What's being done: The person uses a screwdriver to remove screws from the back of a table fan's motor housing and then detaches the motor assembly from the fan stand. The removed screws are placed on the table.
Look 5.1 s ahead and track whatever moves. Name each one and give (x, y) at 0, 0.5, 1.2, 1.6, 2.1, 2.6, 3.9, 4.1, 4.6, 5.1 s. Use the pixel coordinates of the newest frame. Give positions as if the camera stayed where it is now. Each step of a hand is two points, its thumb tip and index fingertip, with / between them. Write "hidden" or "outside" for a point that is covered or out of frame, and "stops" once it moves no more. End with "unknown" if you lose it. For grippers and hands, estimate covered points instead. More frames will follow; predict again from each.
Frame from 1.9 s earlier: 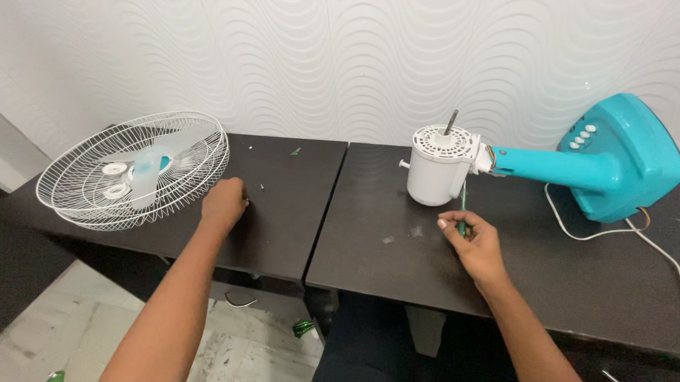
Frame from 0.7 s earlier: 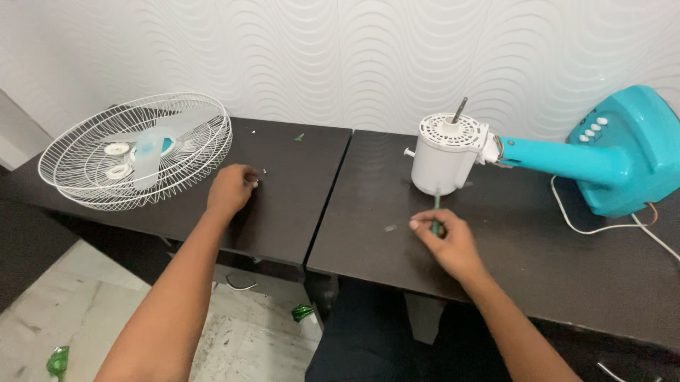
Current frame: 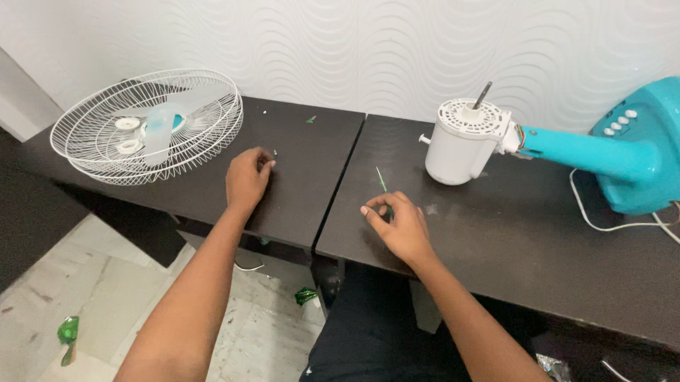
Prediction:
left hand: (272, 164)/(267, 162) (267, 160)/(268, 157) (265, 158)/(266, 153) (265, 159)/(267, 154) (282, 141)/(284, 133) (275, 149)/(275, 140) (251, 153)/(253, 143) (258, 158)/(256, 157) (263, 162)/(253, 150) (260, 163)/(254, 149)

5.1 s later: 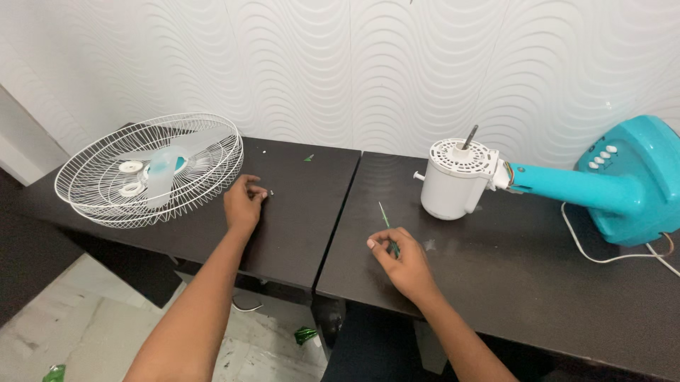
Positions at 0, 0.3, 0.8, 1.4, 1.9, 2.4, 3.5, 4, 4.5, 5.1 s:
green-handled screwdriver: (388, 226) (387, 227) (388, 226) (392, 227) (394, 227) (392, 225) (521, 194) (499, 193) (476, 203) (466, 169)
teal fan stand with white motor housing: (555, 184) (555, 184) (555, 184) (555, 184) (555, 184) (555, 184) (563, 186) (562, 195) (566, 193) (583, 194)
left hand: (262, 196)/(257, 182) (262, 196)/(258, 179) (256, 186)/(253, 179) (486, 353)/(498, 346) (474, 336)/(458, 320) (488, 329)/(480, 309) (476, 210)/(436, 158) (471, 219)/(429, 165) stops
right hand: (370, 244)/(372, 243) (369, 244)/(372, 244) (369, 244)/(371, 244) (373, 243)/(375, 243) (376, 241)/(377, 241) (375, 239)/(375, 239) (512, 199)/(517, 183) (499, 197)/(498, 180) (460, 208)/(464, 194) (477, 170)/(476, 158)

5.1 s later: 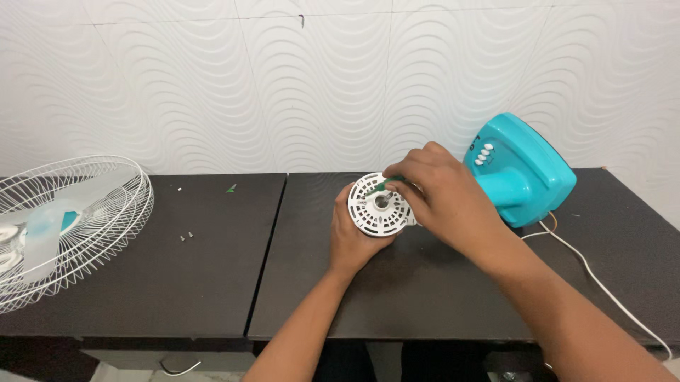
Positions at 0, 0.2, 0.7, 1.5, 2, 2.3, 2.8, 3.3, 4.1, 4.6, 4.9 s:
teal fan stand with white motor housing: (483, 191) (481, 191) (478, 190) (476, 192) (481, 188) (479, 188) (478, 189) (481, 188) (488, 177) (471, 193) (472, 191)
right hand: (392, 186)/(389, 175) (394, 193)/(384, 178) (392, 195)/(382, 180) (395, 207)/(383, 198) (394, 193)/(381, 186) (392, 195)/(378, 186) (390, 194)/(379, 186) (390, 191)/(379, 183) (390, 199)/(369, 196) (369, 189)/(377, 183) (380, 192)/(372, 183)

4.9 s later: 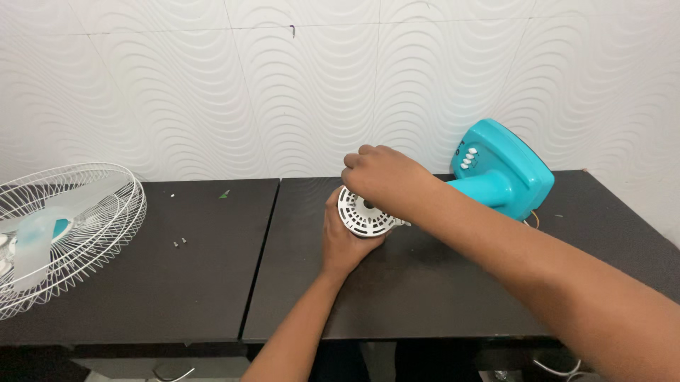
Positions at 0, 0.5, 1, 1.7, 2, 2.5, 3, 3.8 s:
right hand: (370, 193)/(362, 184) (374, 197)/(372, 191) (368, 196)/(364, 189) (369, 191)/(370, 185) (363, 198)/(353, 187) (369, 199)/(361, 190) (375, 198)/(366, 187) (358, 202)/(354, 195)

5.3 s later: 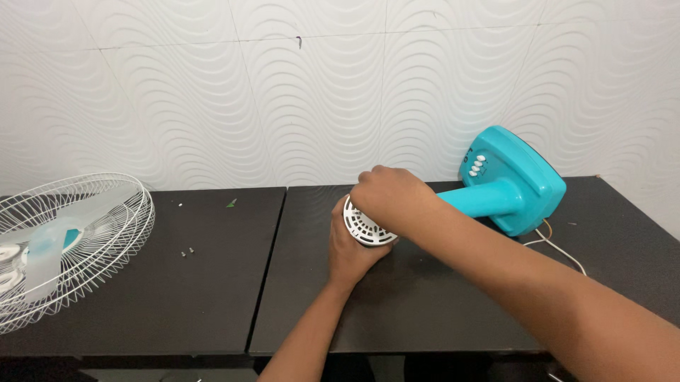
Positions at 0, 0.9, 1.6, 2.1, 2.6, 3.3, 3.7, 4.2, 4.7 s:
green-handled screwdriver: hidden hidden hidden hidden (348, 206) (351, 209) (357, 214) (353, 219) (360, 220)
right hand: (377, 212)/(371, 203) (372, 208)/(366, 201) (365, 210)/(364, 205) (380, 210)/(377, 201) (362, 214)/(362, 207) (361, 216)/(366, 209) (365, 217)/(366, 211) (359, 214)/(364, 206) (369, 216)/(367, 210)

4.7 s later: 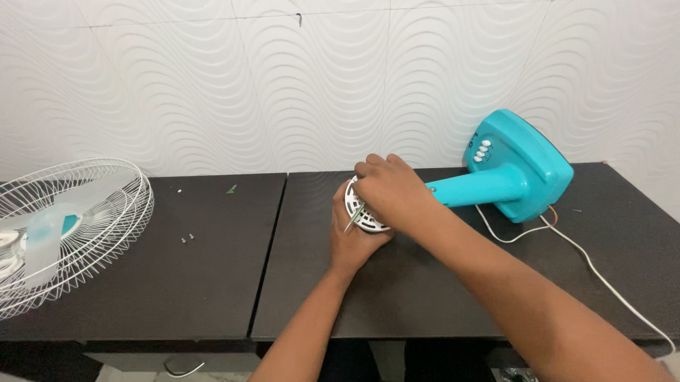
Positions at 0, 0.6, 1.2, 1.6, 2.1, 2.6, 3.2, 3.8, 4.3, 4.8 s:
green-handled screwdriver: (361, 207) (360, 204) (365, 208) (364, 203) (386, 176) (377, 176) (371, 181) (367, 185) hidden hidden
right hand: (370, 202)/(368, 196) (363, 204)/(366, 192) (367, 198)/(368, 198) (364, 199)/(365, 189) (373, 176)/(382, 168) (364, 171)/(379, 165) (354, 177)/(373, 175) (386, 193)/(367, 181) (370, 191)/(359, 170) (369, 195)/(355, 178)

